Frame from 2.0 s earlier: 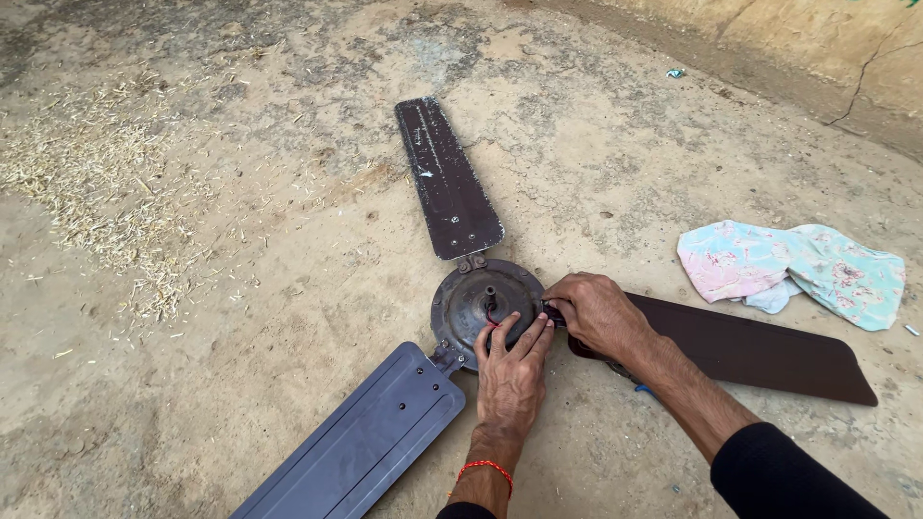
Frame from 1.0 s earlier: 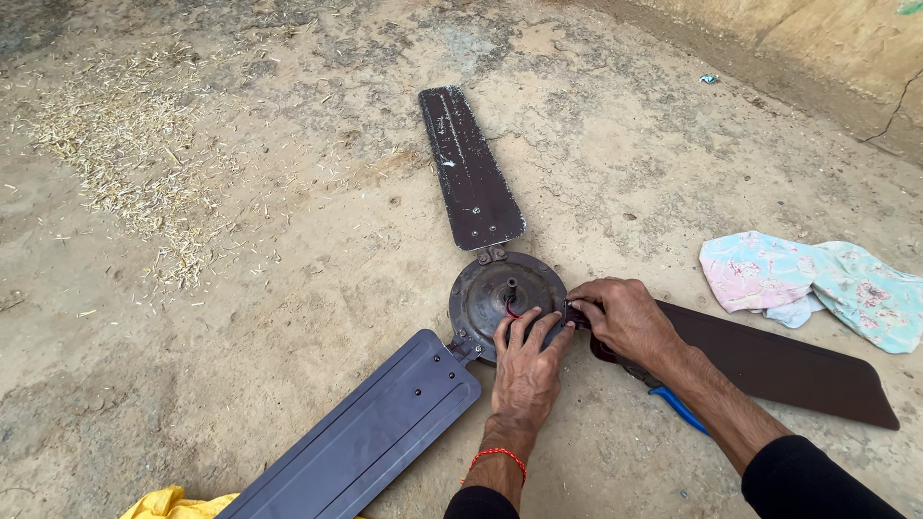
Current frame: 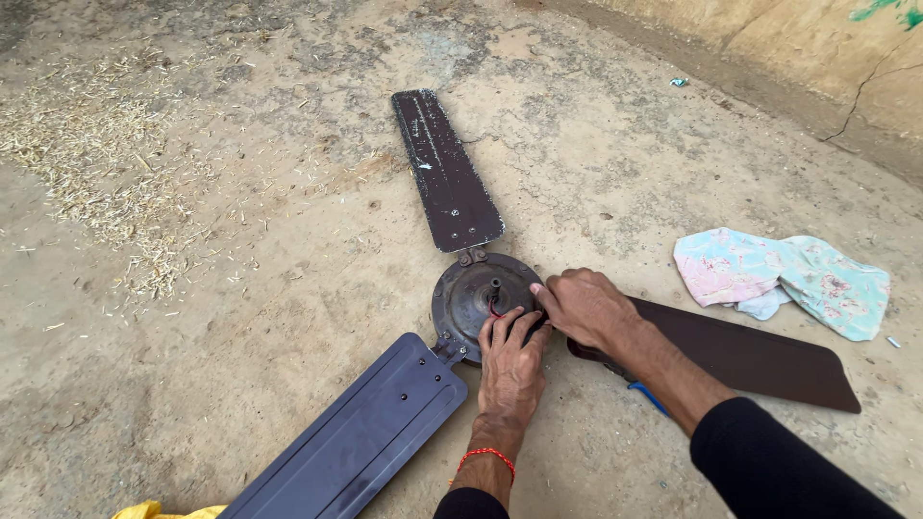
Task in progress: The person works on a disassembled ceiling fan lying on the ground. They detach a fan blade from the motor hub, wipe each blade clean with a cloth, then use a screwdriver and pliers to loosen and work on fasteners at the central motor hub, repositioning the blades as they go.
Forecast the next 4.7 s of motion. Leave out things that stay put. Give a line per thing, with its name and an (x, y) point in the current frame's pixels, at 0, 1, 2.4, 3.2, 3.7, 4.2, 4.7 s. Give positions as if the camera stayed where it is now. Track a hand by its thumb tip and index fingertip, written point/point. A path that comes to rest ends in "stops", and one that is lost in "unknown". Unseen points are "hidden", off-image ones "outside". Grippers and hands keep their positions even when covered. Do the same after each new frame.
right hand: (538, 294)/(563, 302) (532, 290)/(561, 318) (684, 382)/(681, 383) (634, 355)/(636, 344) (547, 309)/(542, 301) (551, 315)/(544, 300) (544, 315)/(548, 308)

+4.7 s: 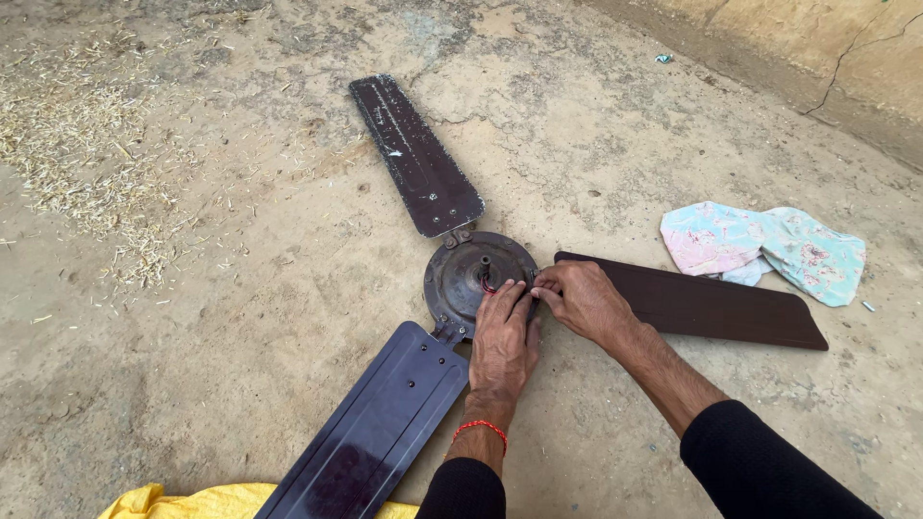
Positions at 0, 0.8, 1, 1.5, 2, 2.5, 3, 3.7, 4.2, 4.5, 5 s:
green-handled screwdriver: (723, 402) (723, 402) (723, 402) (737, 404) (794, 328) (676, 243) (602, 247) (599, 248) (589, 256) (594, 252) (602, 272)
left hand: (532, 323)/(527, 290) (539, 292)/(524, 267) (533, 293)/(523, 266) (531, 295)/(525, 264) (535, 299)/(519, 267) (541, 298)/(519, 270) (537, 292)/(528, 281) (537, 294)/(529, 286) stops
right hand: (535, 293)/(539, 286) (623, 299)/(636, 309) (672, 358)/(680, 358) (726, 434)/(738, 423) (769, 330)/(766, 318) (628, 255)/(608, 238) (577, 254)/(570, 235) (567, 250)/(567, 233) (546, 242)/(571, 237) (555, 242)/(561, 240) (568, 261)/(556, 259)

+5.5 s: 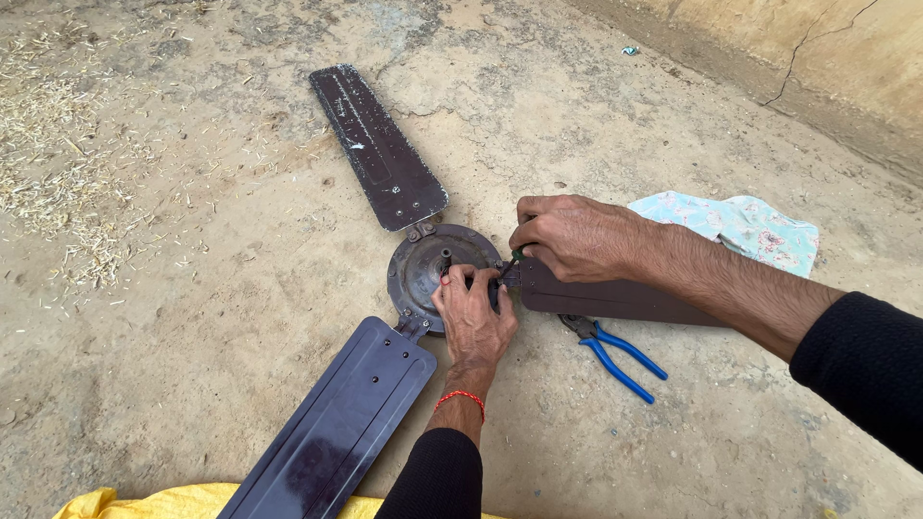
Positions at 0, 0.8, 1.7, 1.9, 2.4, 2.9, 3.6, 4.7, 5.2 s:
green-handled screwdriver: (515, 258) (518, 261) (521, 256) (521, 255) (527, 261) (522, 262) (522, 257) (525, 264) (527, 236)
right hand: (529, 255)/(518, 251) (533, 260)/(521, 256) (536, 254)/(524, 250) (537, 251)/(527, 246) (563, 258)/(539, 242) (525, 261)/(549, 247) (520, 267)/(530, 246) (527, 264)/(548, 250) (539, 236)/(540, 221)

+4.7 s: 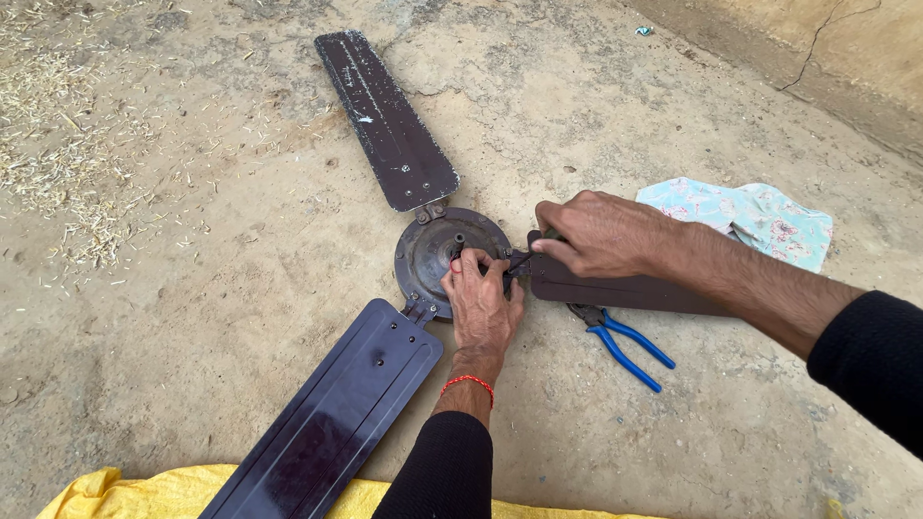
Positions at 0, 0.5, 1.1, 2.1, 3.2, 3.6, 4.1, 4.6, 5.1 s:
green-handled screwdriver: (534, 249) (537, 221) (528, 223) stops
right hand: (536, 249)/(557, 236) (549, 222)/(549, 206) (546, 222)/(532, 216) (545, 221)/(530, 224) (550, 225)/(533, 222) (526, 223)/(553, 219) (525, 228)/(538, 203) (524, 222)/(548, 206) (528, 221)/(555, 200)

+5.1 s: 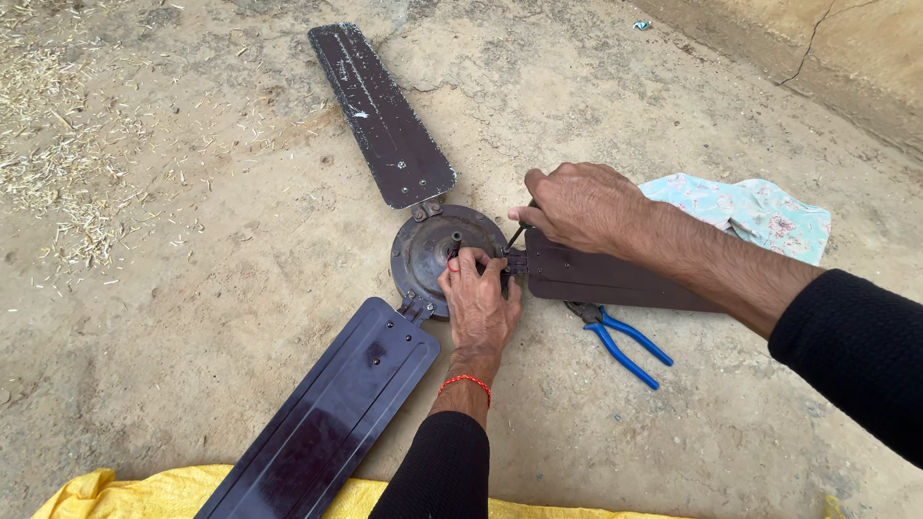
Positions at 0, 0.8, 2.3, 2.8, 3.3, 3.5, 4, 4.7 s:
green-handled screwdriver: (524, 225) (527, 231) (521, 229) (524, 231) (529, 226) (530, 219) (510, 239) (549, 233)
right hand: (524, 218)/(552, 197) (520, 216)/(557, 212) (518, 218)/(531, 204) (526, 217)/(554, 210) (527, 217)/(561, 209) (531, 224)/(554, 205) (502, 226)/(528, 210) (546, 238)/(564, 232)

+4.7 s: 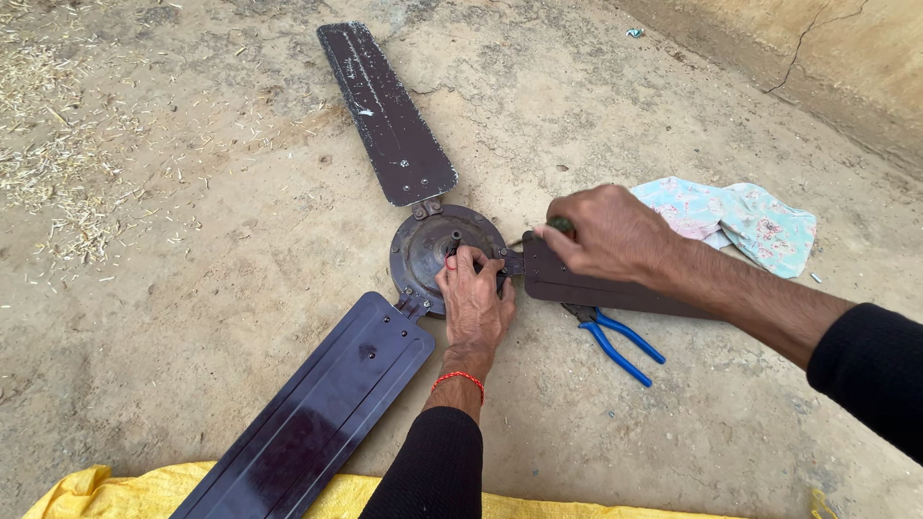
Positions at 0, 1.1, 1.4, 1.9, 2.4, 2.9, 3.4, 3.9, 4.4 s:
green-handled screwdriver: (545, 234) (531, 247) (530, 250) (531, 242) (526, 235) (524, 238) (521, 238) (521, 249) (520, 255)
right hand: (541, 238)/(559, 233) (556, 246)/(534, 240) (539, 240)/(567, 235) (526, 239)/(550, 226) (519, 224)/(546, 214) (513, 237)/(538, 217) (510, 234)/(545, 225) (528, 255)/(543, 236) (524, 245)/(552, 237)

